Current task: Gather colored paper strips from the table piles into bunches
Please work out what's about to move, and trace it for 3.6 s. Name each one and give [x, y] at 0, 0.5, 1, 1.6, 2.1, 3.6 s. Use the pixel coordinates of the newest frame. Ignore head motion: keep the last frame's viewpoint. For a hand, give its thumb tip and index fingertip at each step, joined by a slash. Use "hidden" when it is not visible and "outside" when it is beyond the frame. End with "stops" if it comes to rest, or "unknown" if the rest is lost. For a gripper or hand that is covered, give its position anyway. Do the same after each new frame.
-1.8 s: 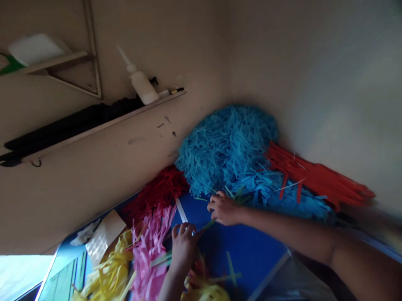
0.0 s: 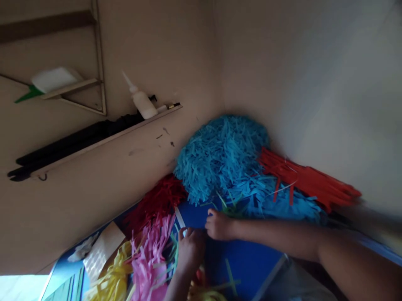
green paper strips: [205, 233] [204, 235] [232, 262] [224, 285] [211, 290] [226, 299]
left hand: [201, 239]/[208, 236] [202, 236]/[206, 238] [195, 254]/[202, 250] unknown
right hand: [210, 231]/[212, 233] [210, 231]/[211, 234] [203, 256]/[205, 253] [205, 244]/[206, 242] [222, 199]/[220, 200] [223, 257]/[221, 253]

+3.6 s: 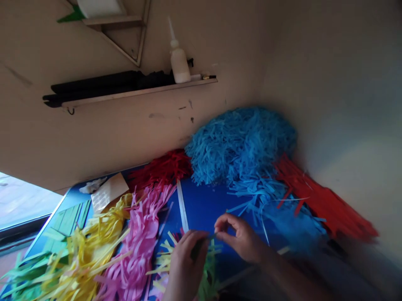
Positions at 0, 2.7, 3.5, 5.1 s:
multicolored paper strip bundle: [173, 268] [173, 268] [173, 268] outside
thin white ribbon: [266, 234] [214, 230] [214, 242] outside
right hand: [215, 235]/[214, 230] [211, 228]/[211, 235] [210, 237]/[210, 244] outside

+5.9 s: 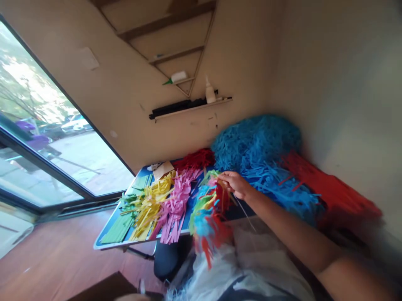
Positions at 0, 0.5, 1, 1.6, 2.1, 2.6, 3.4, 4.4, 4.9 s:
multicolored paper strip bundle: [210, 213] [220, 239] [219, 244] [239, 240] [247, 217] [247, 218] [249, 215] [250, 246] [228, 239]
thin white ribbon: [242, 209] [251, 203] [261, 197] [252, 216] [259, 198] [254, 196] [262, 219] [255, 216] [261, 207]
right hand: [215, 177]/[218, 183] [216, 210]/[221, 216] [304, 166]/[301, 176] [259, 226]/[257, 226] [267, 203]/[263, 202] [256, 195]/[263, 204] [262, 208]/[259, 215] [264, 217]/[262, 226] [384, 214]/[384, 223]

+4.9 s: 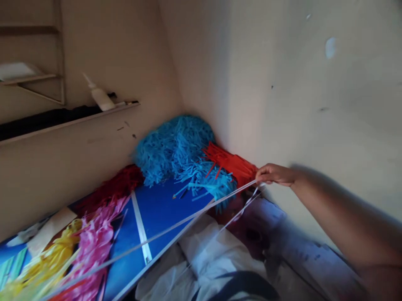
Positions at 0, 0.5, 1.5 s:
multicolored paper strip bundle: outside outside [156, 266]
right hand: [255, 181]/[257, 185] outside/[125, 259] [138, 270]/[138, 258]

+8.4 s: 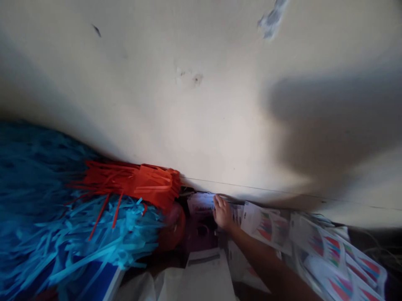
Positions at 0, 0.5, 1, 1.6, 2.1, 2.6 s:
printed white packaging bag: [202, 202] [203, 201] [178, 265] hidden hidden hidden
right hand: [215, 209]/[213, 197] [214, 208]/[214, 205] [207, 228]/[203, 221] unknown

